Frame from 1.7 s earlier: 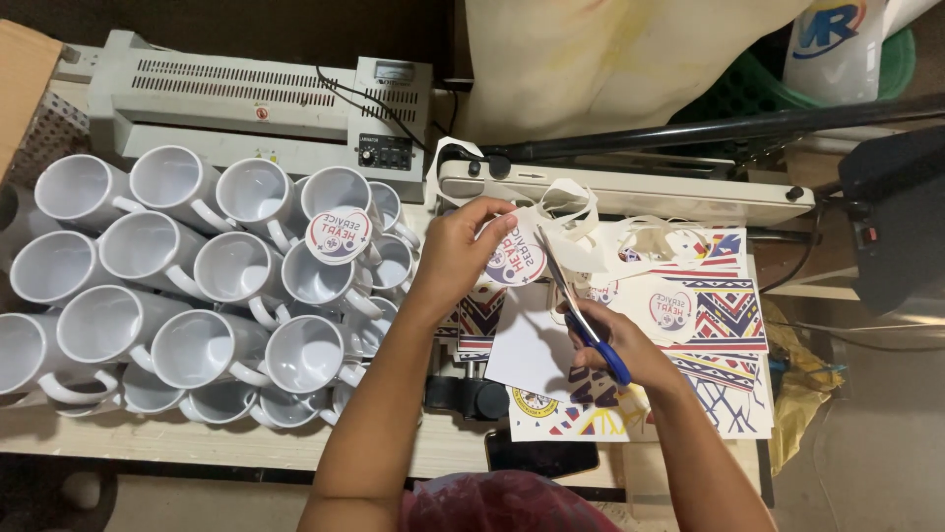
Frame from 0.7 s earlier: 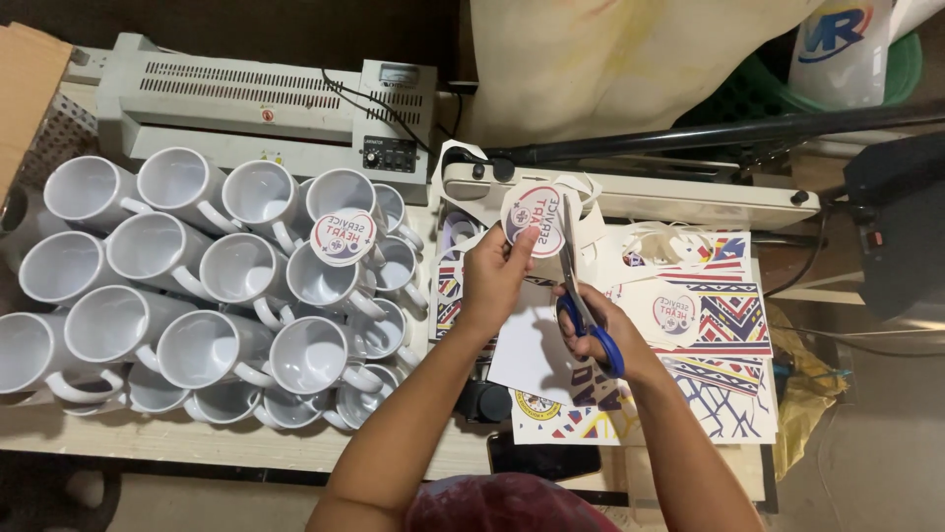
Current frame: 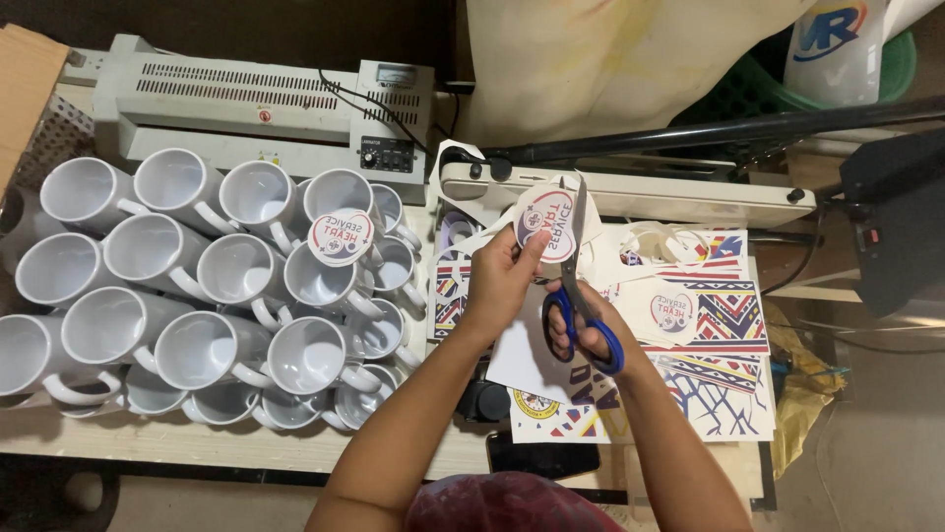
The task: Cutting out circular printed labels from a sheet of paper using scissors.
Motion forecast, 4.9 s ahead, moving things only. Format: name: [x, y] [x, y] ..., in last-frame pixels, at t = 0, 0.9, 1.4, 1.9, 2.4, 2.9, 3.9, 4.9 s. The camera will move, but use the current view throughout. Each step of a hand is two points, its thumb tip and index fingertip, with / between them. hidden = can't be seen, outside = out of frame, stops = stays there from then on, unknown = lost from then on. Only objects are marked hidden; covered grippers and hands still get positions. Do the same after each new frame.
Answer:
blue-handled scissors: [571, 284] [573, 280] [584, 277] [592, 279] [591, 281] [590, 288] stops
round Heart Service label: [548, 225] [557, 230] [558, 229] [555, 240] [549, 242] [542, 237] [539, 245] [536, 244]
left hand: [547, 237]/[550, 239] [555, 242]/[554, 250] [553, 240]/[555, 244] [549, 247]/[549, 253] [544, 250]/[542, 257] [532, 236]/[520, 256] [529, 235]/[524, 250] [533, 225]/[526, 239]
right hand: [593, 339]/[548, 288] [596, 323]/[545, 278] [585, 329]/[560, 274] [602, 334]/[571, 277] [588, 338]/[571, 285] [587, 344]/[574, 291] stops

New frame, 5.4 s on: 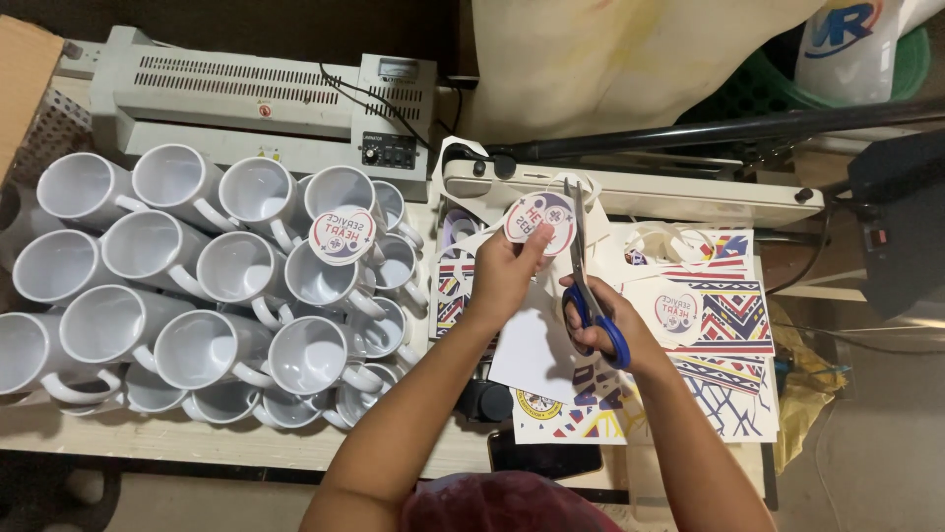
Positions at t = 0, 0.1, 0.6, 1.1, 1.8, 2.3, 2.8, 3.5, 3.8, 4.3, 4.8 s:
blue-handled scissors: [582, 282] [583, 280] [583, 280] [578, 281] [578, 295] [582, 289] [442, 204] [357, 178] [454, 188] [666, 272] [624, 296]
round Heart Service label: [539, 225] [542, 227] [538, 222] [543, 226] [544, 234] [519, 233] [373, 211] [354, 230] stops
round Heart Service label: hidden hidden hidden hidden hidden hidden hidden hidden hidden [606, 276] [613, 193]
left hand: [546, 228]/[549, 234] [548, 231]/[551, 232] [543, 228]/[546, 231] [538, 228]/[540, 231] [536, 240]/[528, 239] [507, 237]/[496, 232] [348, 214]/[370, 191] [338, 239]/[337, 211] [421, 250]/[420, 220] [562, 276]/[571, 266] [552, 229]/[554, 224]
right hand: [580, 337]/[560, 285] [590, 337]/[561, 280] [576, 335]/[566, 283] [588, 337]/[557, 282] [573, 341]/[560, 301] [598, 320]/[563, 286] [405, 217]/[425, 167] [354, 218]/[364, 171] [427, 228]/[459, 180] [626, 288]/[667, 268] [597, 321]/[603, 282]

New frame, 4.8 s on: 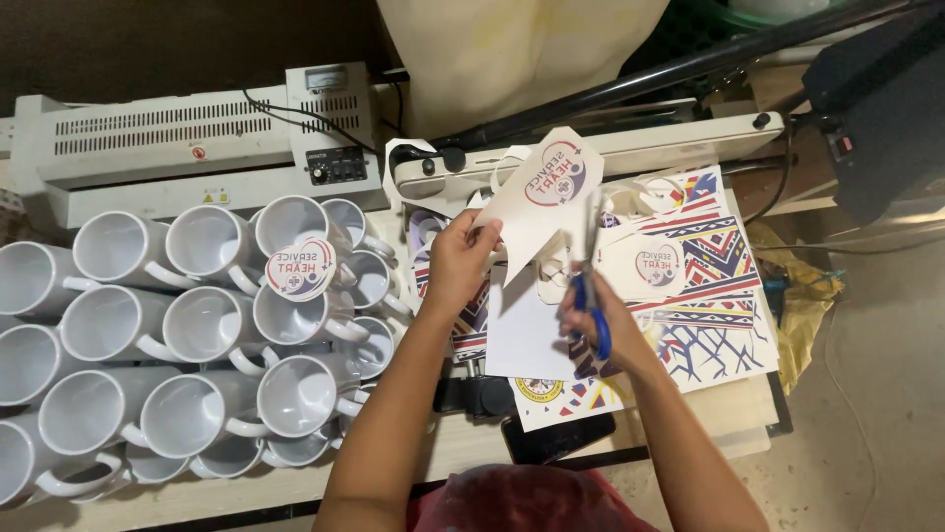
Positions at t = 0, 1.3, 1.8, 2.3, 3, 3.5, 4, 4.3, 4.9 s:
blue-handled scissors: [588, 278] [559, 294] [550, 276] [602, 265] [627, 281] [559, 277] [534, 266] stops
round Heart Service label: [555, 173] [566, 228] [545, 211] [545, 211] [534, 191] [525, 198] [506, 194] stops
white paper offcut: [512, 229] [500, 254] [496, 244] [499, 226] hidden hidden hidden hidden hidden
left hand: [499, 225]/[502, 218] [492, 238]/[498, 228] [490, 234]/[490, 236] [472, 214]/[466, 201] [522, 188]/[515, 188] [506, 215]/[502, 205] [487, 216]/[483, 207] [485, 213]/[480, 205] [480, 210]/[482, 202]
right hand: [563, 312]/[566, 266] [565, 348]/[544, 292] [544, 316]/[538, 281] [631, 299]/[580, 268] [652, 314]/[601, 286] [582, 319]/[533, 273] [547, 311]/[510, 265] [538, 307]/[507, 265] [522, 305]/[511, 269]

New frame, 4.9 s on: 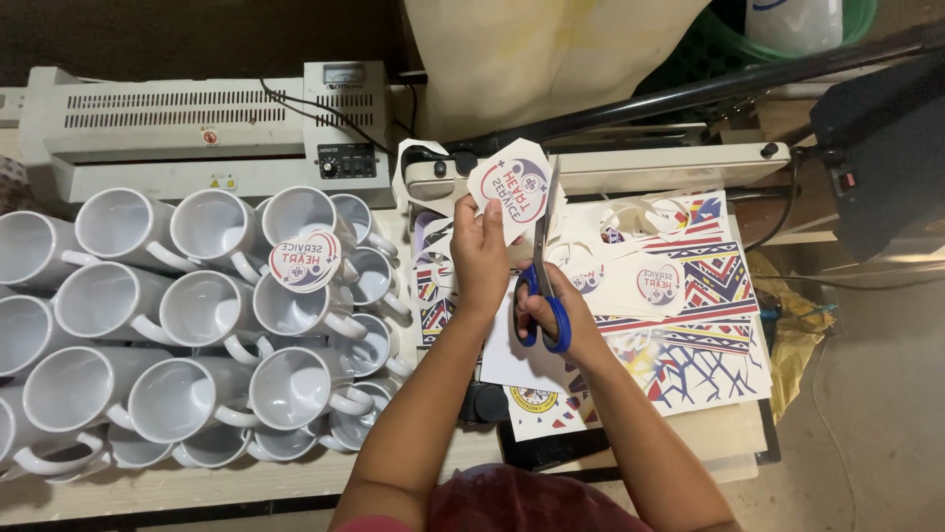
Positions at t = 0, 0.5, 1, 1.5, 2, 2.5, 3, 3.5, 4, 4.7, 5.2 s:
blue-handled scissors: [540, 263] [542, 266] [550, 256] [551, 262] [559, 273] [569, 273] [577, 281] [582, 281] [588, 283] [590, 279] [582, 266]
round Heart Service label: [515, 189] [513, 189] [522, 188] [517, 194] [515, 201] [526, 216] [524, 222] [530, 237] [529, 237] [520, 241] [537, 217]
left hand: [494, 203]/[495, 197] [491, 199]/[498, 193] [502, 192]/[498, 181] [486, 184]/[492, 178] [486, 182]/[491, 180] [505, 197]/[511, 201] [506, 199]/[514, 208] [518, 212]/[518, 226] [522, 214]/[517, 230] [507, 200]/[514, 209] [531, 228]/[539, 240]
right hand: [529, 299]/[518, 266] [523, 306]/[523, 270] [548, 296]/[531, 258] [534, 304]/[533, 268] [542, 317]/[543, 280] [563, 318]/[554, 281] [568, 332]/[563, 285] [581, 330]/[567, 286] [593, 334]/[574, 283] [587, 330]/[576, 280] [581, 315]/[565, 271]

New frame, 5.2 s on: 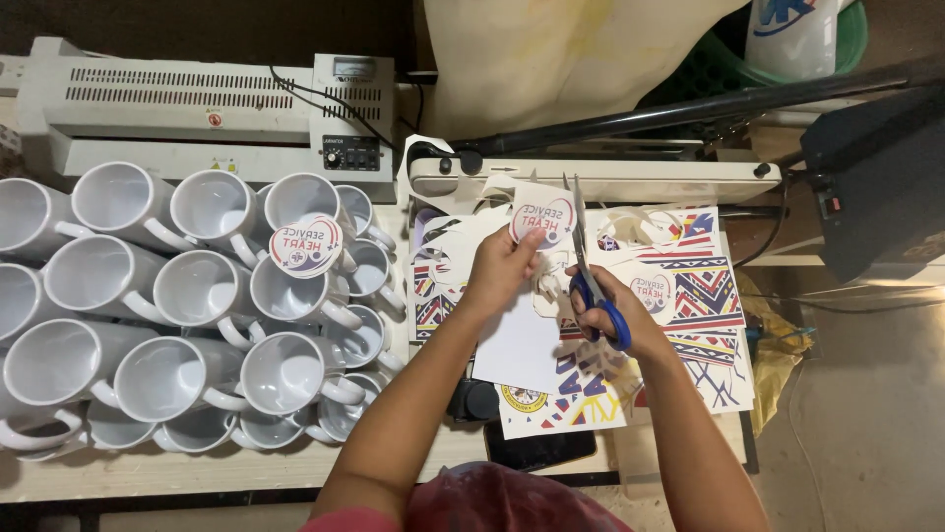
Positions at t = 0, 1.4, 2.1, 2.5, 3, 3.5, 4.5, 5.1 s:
blue-handled scissors: [585, 270] [592, 285] [584, 286] [572, 277] [570, 279] [573, 279] [580, 286] [573, 292]
round Heart Service label: [542, 220] [532, 224] [534, 233] [542, 234] [550, 241] [543, 239] [528, 247] [517, 240]
left hand: [536, 231]/[542, 243] [523, 229]/[526, 238] [526, 224]/[517, 237] [535, 228]/[521, 246] [542, 233]/[532, 246] [535, 228]/[530, 237] [524, 226]/[511, 237] [519, 212]/[515, 216]
right hand: [583, 317]/[567, 275] [594, 335]/[576, 284] [591, 340]/[566, 290] [596, 331]/[553, 289] [589, 322]/[544, 286] [570, 328]/[555, 287] [581, 340]/[566, 293] [571, 343]/[561, 297]

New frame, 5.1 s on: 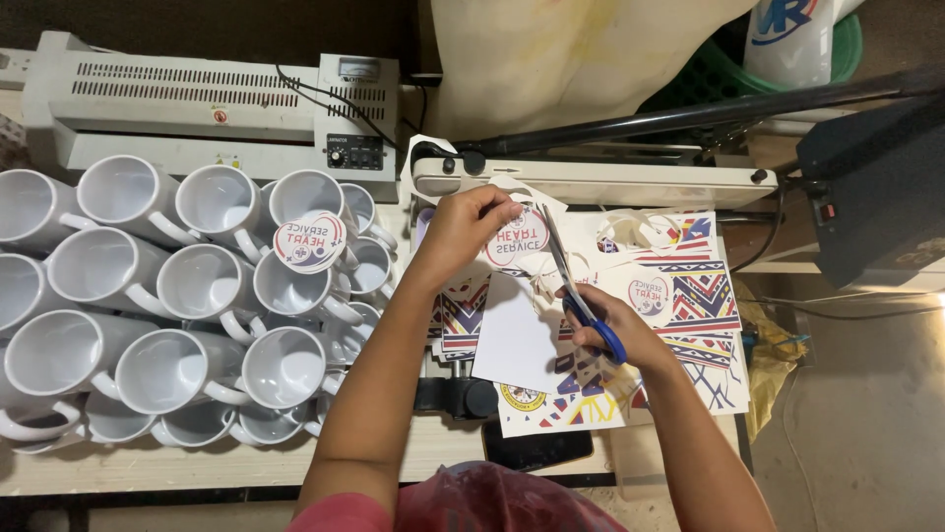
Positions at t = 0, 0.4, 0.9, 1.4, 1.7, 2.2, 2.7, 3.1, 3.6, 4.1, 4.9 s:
blue-handled scissors: [571, 291] [569, 294] [573, 294] [440, 157] [290, 173] [349, 187] [581, 234] [572, 253] [626, 218] [694, 234] [588, 252]
round Heart Service label: [517, 238] [511, 237] [503, 239] [389, 188] [273, 229] [312, 235] [320, 233] stops
bunch of white paper scraps: [530, 198] [530, 198] [530, 198] [530, 198] [530, 198] [530, 198] [530, 198] [534, 227] [594, 189] [584, 215] [539, 209]
left hand: [519, 210]/[515, 214] [516, 211]/[512, 210] [512, 216]/[510, 215] [367, 204]/[377, 192] [283, 249]/[285, 235] [317, 255]/[304, 243] [523, 264]/[518, 224] [512, 236]/[516, 234] [561, 206]/[556, 196] [596, 246]/[612, 229] [555, 301]/[557, 283]
right hand: [570, 341]/[559, 296] [564, 342]/[557, 297] [571, 338]/[563, 306] [401, 190]/[424, 146] [292, 214]/[296, 164] [373, 221]/[359, 172] [556, 278]/[583, 236] [553, 283]/[577, 247] [585, 247]/[626, 216] [641, 245]/[702, 225] [571, 274]/[597, 239]

